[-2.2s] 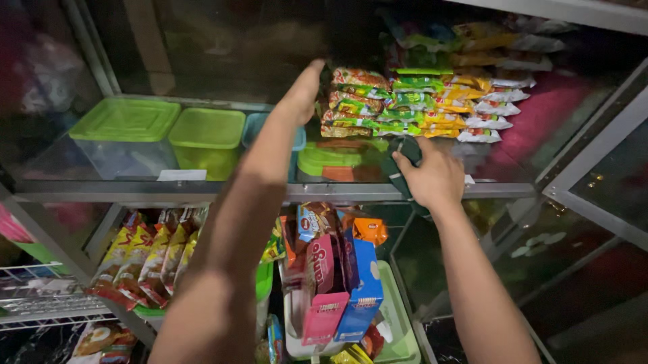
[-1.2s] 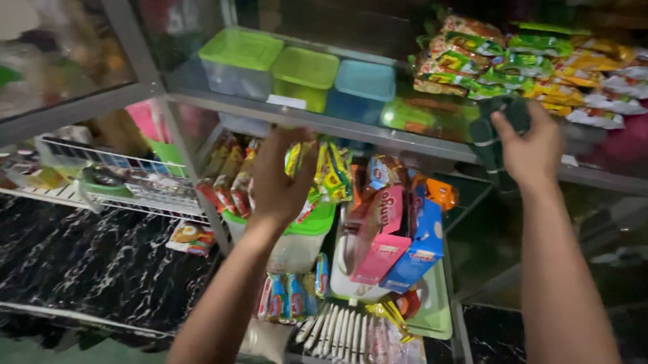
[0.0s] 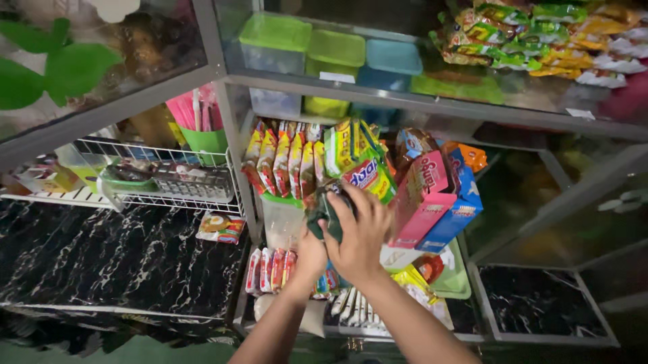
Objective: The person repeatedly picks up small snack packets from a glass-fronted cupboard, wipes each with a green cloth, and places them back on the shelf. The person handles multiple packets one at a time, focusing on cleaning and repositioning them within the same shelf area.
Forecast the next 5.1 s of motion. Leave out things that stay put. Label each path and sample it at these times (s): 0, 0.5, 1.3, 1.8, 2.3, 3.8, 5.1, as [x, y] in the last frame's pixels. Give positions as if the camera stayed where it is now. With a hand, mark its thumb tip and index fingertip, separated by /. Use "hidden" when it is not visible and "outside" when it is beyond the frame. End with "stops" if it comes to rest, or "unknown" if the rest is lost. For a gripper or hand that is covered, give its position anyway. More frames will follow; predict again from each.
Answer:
dark green checked cloth: [329, 210] [372, 222] [361, 232] [346, 241] [365, 249] [553, 86] [540, 87]
green Mie Sedaap noodle packet: [364, 184] [330, 227] [331, 268] [329, 282] [328, 265] [403, 91] [488, 3]
left hand: [321, 217]/[323, 209] [295, 223]/[309, 217] [333, 238]/[334, 237] [332, 250]/[326, 246] [326, 237]/[331, 236] [388, 86]/[403, 95] outside
right hand: [323, 218]/[339, 190] [371, 195]/[371, 189] [351, 212]/[354, 199] [332, 225]/[342, 212] [353, 229]/[362, 217] [543, 69]/[582, 56] [530, 77]/[548, 73]

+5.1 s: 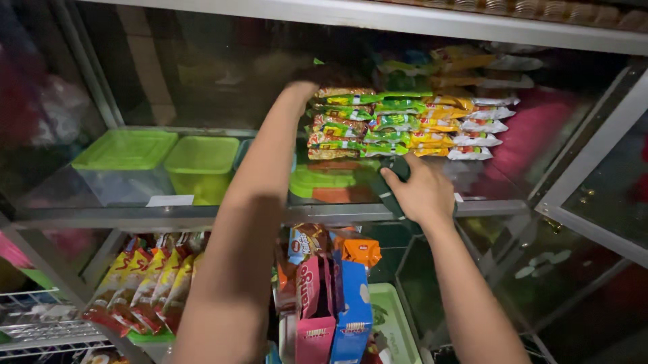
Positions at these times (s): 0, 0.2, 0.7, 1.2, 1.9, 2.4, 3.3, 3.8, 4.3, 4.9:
dark green checked cloth: [395, 182] [391, 180] [416, 182] stops
green Mie Sedaap noodle packet: [346, 95] [349, 97] [340, 95] [333, 93] [345, 94] [348, 91] [353, 90] [352, 92] [353, 92] [346, 91]
left hand: [338, 70]/[338, 75] [329, 64]/[337, 73] [330, 71]/[345, 81] [318, 67]/[343, 84] [320, 72]/[343, 87] [312, 63]/[321, 77] [317, 88]/[328, 104] [314, 89]/[322, 96] [323, 68]/[327, 72] [338, 99]/[331, 81]
right hand: [384, 172]/[404, 163] [379, 174]/[398, 162] [350, 120]/[355, 110] [346, 118]/[348, 103] [349, 152]/[342, 152] [351, 144]/[349, 137] [347, 159]/[340, 155] [343, 146]/[346, 142] [349, 141]/[349, 126] [366, 132]/[373, 92]

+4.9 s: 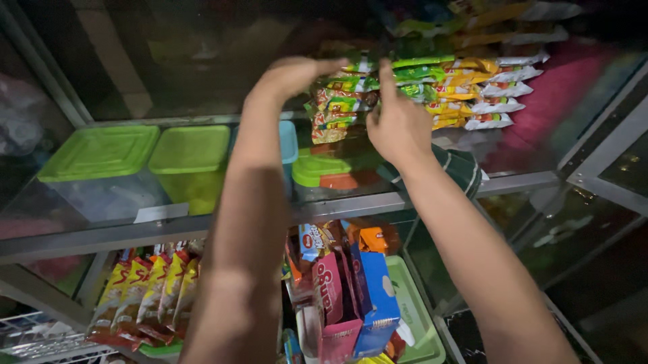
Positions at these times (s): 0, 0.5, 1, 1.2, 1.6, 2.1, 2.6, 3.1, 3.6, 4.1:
dark green checked cloth: [451, 170] [451, 170] [451, 170] [451, 170] [451, 170] [451, 170] [451, 170] [402, 164] [345, 234] outside
left hand: [345, 73]/[333, 50] [335, 82]/[309, 77] [330, 113]/[313, 105] [328, 116]/[310, 109] [326, 121]/[307, 117] [322, 136]/[314, 134] [320, 137]/[312, 132] [291, 129]/[287, 125] [304, 160]/[283, 162] [254, 314]/[205, 277]
right hand: [379, 110]/[387, 62] [374, 115]/[374, 85] [371, 120]/[371, 110] [375, 113]/[375, 102] [376, 107]/[379, 96] [370, 128]/[364, 122] [367, 136]/[366, 138] [384, 156]/[408, 146] [333, 208]/[351, 191] outside

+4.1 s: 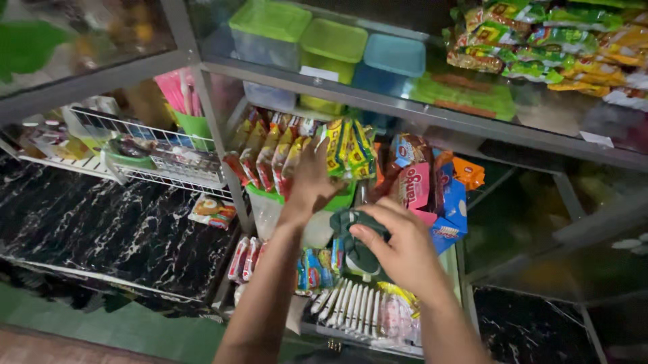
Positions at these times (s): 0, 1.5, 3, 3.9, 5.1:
dark green checked cloth: [358, 239] [339, 203] [334, 231] [325, 254] [512, 111]
green Mie Sedaap noodle packet: [334, 148] [295, 223] [296, 254] [260, 196] [426, 67]
left hand: [349, 181]/[327, 135] [265, 215]/[279, 211] [289, 274]/[289, 251] [260, 203]/[268, 196] [411, 83]/[421, 75]
right hand: [352, 230]/[358, 214] [343, 187]/[347, 177] [328, 216]/[338, 209] [325, 238]/[335, 233] [500, 115]/[519, 91]

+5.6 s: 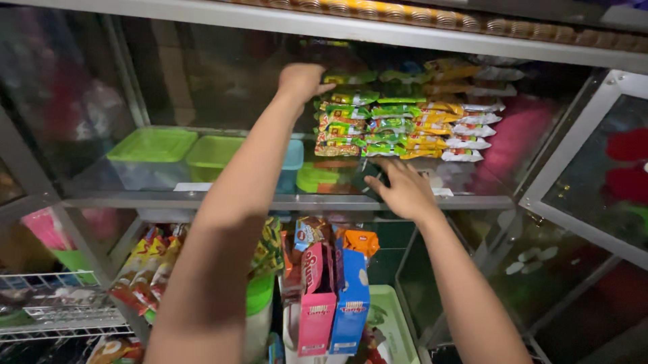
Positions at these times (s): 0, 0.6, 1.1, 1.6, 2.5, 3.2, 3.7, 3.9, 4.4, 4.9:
dark green checked cloth: [375, 176] [380, 173] [376, 174] [374, 176] [203, 303] [235, 322] outside [213, 353] outside outside
green Mie Sedaap noodle packet: [346, 77] [362, 77] stops
green Mie Sedaap noodle packet: [267, 246] [267, 246] [267, 246] [261, 243] [242, 251] [219, 324] [229, 363] outside outside outside
left hand: [331, 87]/[322, 74] [348, 66]/[347, 59] [306, 51]/[300, 52] [268, 269]/[245, 241] [195, 288]/[198, 281] outside/[157, 336] outside/[173, 361] outside outside outside
right hand: [366, 182]/[374, 161] [373, 175]/[380, 154] [366, 182]/[380, 158] [361, 186]/[372, 159] [212, 296]/[223, 280] [224, 307]/[240, 288] outside/[202, 337] [191, 361]/[221, 316] outside/[187, 342] outside/[222, 336]

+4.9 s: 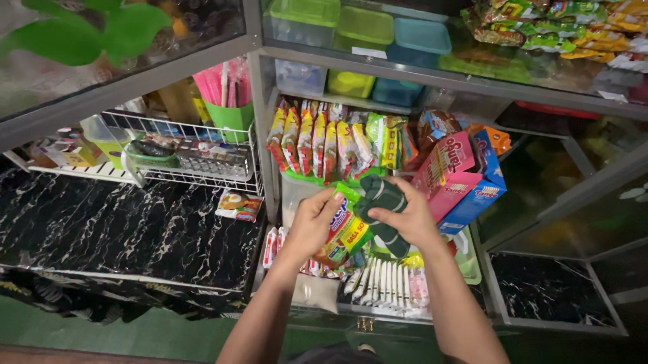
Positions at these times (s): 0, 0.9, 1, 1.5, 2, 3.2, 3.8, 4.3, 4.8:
dark green checked cloth: [383, 210] [377, 218] [380, 214] [378, 203] [348, 213] [538, 60] [540, 61] [546, 58] [539, 66]
green Mie Sedaap noodle packet: [344, 229] [349, 191] [352, 187] [337, 189] [343, 170] outside outside outside hidden
left hand: [341, 197]/[348, 200] [336, 189]/[333, 175] [343, 198]/[342, 190] [344, 198]/[345, 191] [327, 175]/[333, 178] outside outside outside outside
right hand: [370, 214]/[377, 186] [371, 203]/[372, 195] [377, 200]/[387, 184] [375, 190]/[389, 172] [347, 231]/[356, 203] [541, 66]/[554, 41] [543, 65]/[557, 39] [548, 60]/[560, 37] [539, 69]/[551, 46]

